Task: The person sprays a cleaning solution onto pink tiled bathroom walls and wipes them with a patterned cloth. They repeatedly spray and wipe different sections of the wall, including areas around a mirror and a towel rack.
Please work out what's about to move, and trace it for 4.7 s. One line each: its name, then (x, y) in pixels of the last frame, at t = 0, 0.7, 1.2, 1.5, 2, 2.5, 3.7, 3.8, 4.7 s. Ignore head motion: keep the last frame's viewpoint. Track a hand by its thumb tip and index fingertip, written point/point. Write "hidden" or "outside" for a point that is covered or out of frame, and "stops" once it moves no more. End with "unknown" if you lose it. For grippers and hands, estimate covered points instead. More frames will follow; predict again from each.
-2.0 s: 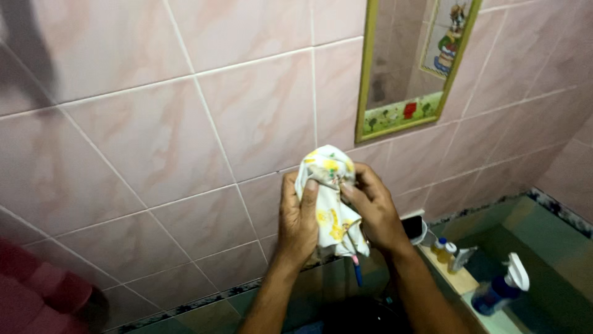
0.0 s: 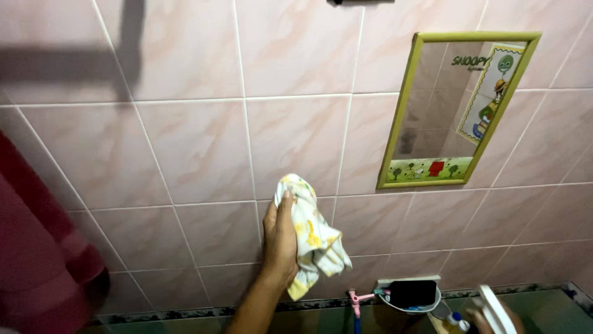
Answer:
white cloth with yellow pattern: (310, 234) (220, 119) (177, 94) (172, 109) (173, 95) (204, 20) outside (204, 17) outside
blue spray bottle with white trigger: hidden (194, 209) (70, 82) (79, 151) (190, 228) (226, 211) (229, 206) (224, 209) (160, 177)
left hand: (287, 193)/(303, 192) (193, 72)/(196, 70) (151, 53)/(147, 41) (150, 78)/(150, 65) (201, 76)/(188, 59) (257, 22)/outside outside (249, 22)/outside outside

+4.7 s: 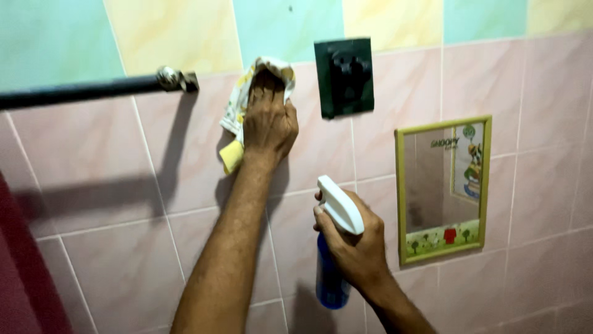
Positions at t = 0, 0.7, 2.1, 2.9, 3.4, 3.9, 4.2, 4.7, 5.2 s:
white cloth with yellow pattern: (254, 104) (263, 123) (277, 141) (277, 133) (281, 109) (283, 154) (274, 130) (286, 115) (292, 128)
blue spray bottle with white trigger: (335, 249) (340, 259) (354, 258) (349, 303) (361, 223) (365, 248) (369, 248) (363, 252) (360, 250)
left hand: (287, 103)/(275, 70) (299, 122)/(290, 100) (311, 141)/(301, 120) (314, 135)/(305, 117) (319, 108)/(308, 86) (315, 153)/(305, 132) (308, 131)/(297, 111) (319, 119)/(310, 97) (323, 132)/(315, 113)
right hand: (317, 212)/(319, 192) (320, 220)/(322, 201) (337, 225)/(339, 206) (335, 275)/(336, 251) (347, 189)/(350, 171) (349, 212)/(351, 193) (354, 217)/(356, 198) (346, 221)/(348, 202) (344, 221)/(345, 204)

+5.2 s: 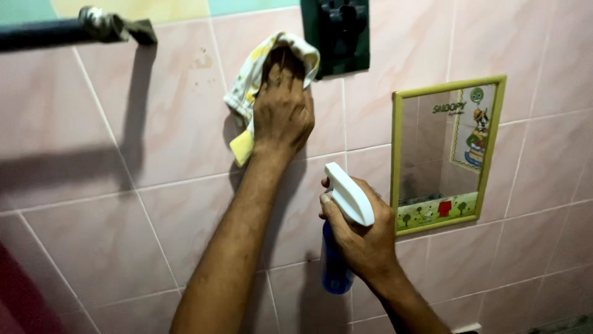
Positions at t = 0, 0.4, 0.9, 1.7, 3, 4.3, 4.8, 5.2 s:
white cloth with yellow pattern: (264, 85) (262, 55) (213, 66) (242, 190) (269, 126) (293, 167) (313, 135) (318, 166)
blue spray bottle with white trigger: (341, 234) (337, 234) (338, 240) (333, 270) (343, 267) (360, 255) (364, 251) (373, 255)
left hand: (303, 90)/(292, 66) (303, 62)/(295, 48) (255, 70)/(242, 44) (275, 190)/(265, 167) (305, 131)/(295, 110) (322, 166)/(315, 158) (343, 140)/(334, 117) (348, 166)/(339, 148)
right hand: (323, 200)/(326, 179) (321, 202)/(324, 180) (322, 208)/(325, 184) (318, 237)/(320, 214) (332, 237)/(335, 214) (348, 226)/(352, 204) (353, 223)/(354, 203) (363, 227)/(365, 206)

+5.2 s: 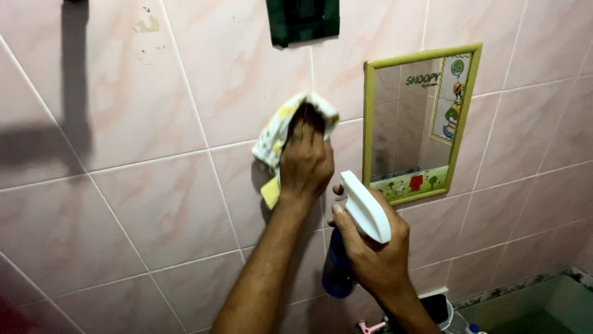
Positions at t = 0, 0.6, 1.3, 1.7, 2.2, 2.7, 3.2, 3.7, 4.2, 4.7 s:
white cloth with yellow pattern: (290, 137) (285, 102) (232, 102) (188, 14) (161, 22) (185, 29) (210, 154) (272, 119) (292, 125) (286, 124)
blue spray bottle with white trigger: (347, 241) (345, 238) (339, 241) (325, 236) (322, 233) (321, 238) (319, 255) (323, 258) (346, 262) (343, 261)
left hand: (324, 138)/(314, 116) (322, 110)/(312, 84) (268, 104)/(261, 92) (237, 11)/outside (210, 6)/(203, 2) (230, 42)/(232, 15) (247, 157)/(248, 132) (303, 138)/(307, 112) (322, 142)/(321, 118) (313, 145)/(317, 119)
right hand: (336, 209)/(340, 185) (333, 206)/(336, 183) (327, 207)/(331, 182) (310, 202)/(315, 175) (308, 199)/(313, 171) (310, 204)/(314, 177) (307, 219)/(310, 192) (312, 222)/(314, 195) (335, 225)/(338, 200) (334, 224)/(338, 198)

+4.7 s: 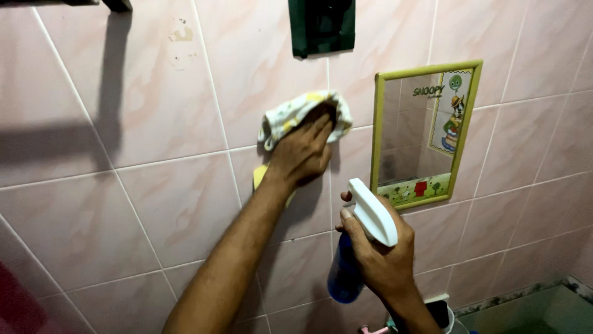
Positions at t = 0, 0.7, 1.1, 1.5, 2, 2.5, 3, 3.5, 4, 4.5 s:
white cloth with yellow pattern: (299, 127) (268, 139) (212, 124) (200, 29) (238, 98) (323, 86) (337, 119) (283, 161) (161, 176) (93, 192)
blue spray bottle with white trigger: (354, 248) (319, 241) (300, 235) (309, 231) (326, 231) (359, 229) (375, 234) (381, 270) (299, 276) (175, 228)
left hand: (324, 147)/(328, 123) (292, 158)/(302, 133) (241, 131)/(239, 114) (237, 30)/(229, 11) (276, 99)/(268, 83) (350, 100)/(347, 73) (357, 134)/(364, 112) (294, 171)/(299, 154) (176, 173)/(164, 148) (118, 180)/(105, 150)
right hand: (346, 214)/(350, 192) (310, 204)/(314, 180) (292, 200)/(297, 173) (299, 199)/(304, 172) (319, 200)/(323, 177) (351, 202)/(355, 178) (369, 206)/(372, 182) (373, 240)/(374, 217) (291, 244)/(295, 215) (154, 181)/(169, 141)

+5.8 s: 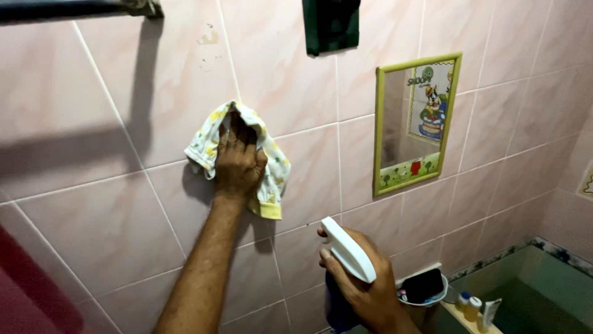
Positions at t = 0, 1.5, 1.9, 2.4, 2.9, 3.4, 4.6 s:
white cloth with yellow pattern: (239, 153) (121, 186) (115, 181) (127, 204) (122, 229) (144, 206) (113, 184)
blue spray bottle with white trigger: (345, 282) (146, 200) (113, 222) (99, 237) (178, 301) (175, 312) (156, 332)
left hand: (259, 148)/(254, 124) (132, 173)/(125, 172) (127, 171)/(121, 169) (139, 196)/(132, 196) (139, 219)/(123, 195) (159, 195)/(151, 175) (128, 165)/(120, 162)
right hand: (324, 255)/(326, 229) (95, 122)/(114, 100) (54, 151)/(69, 116) (47, 181)/(61, 146) (155, 258)/(164, 223) (157, 272)/(167, 237) (139, 298)/(147, 252)

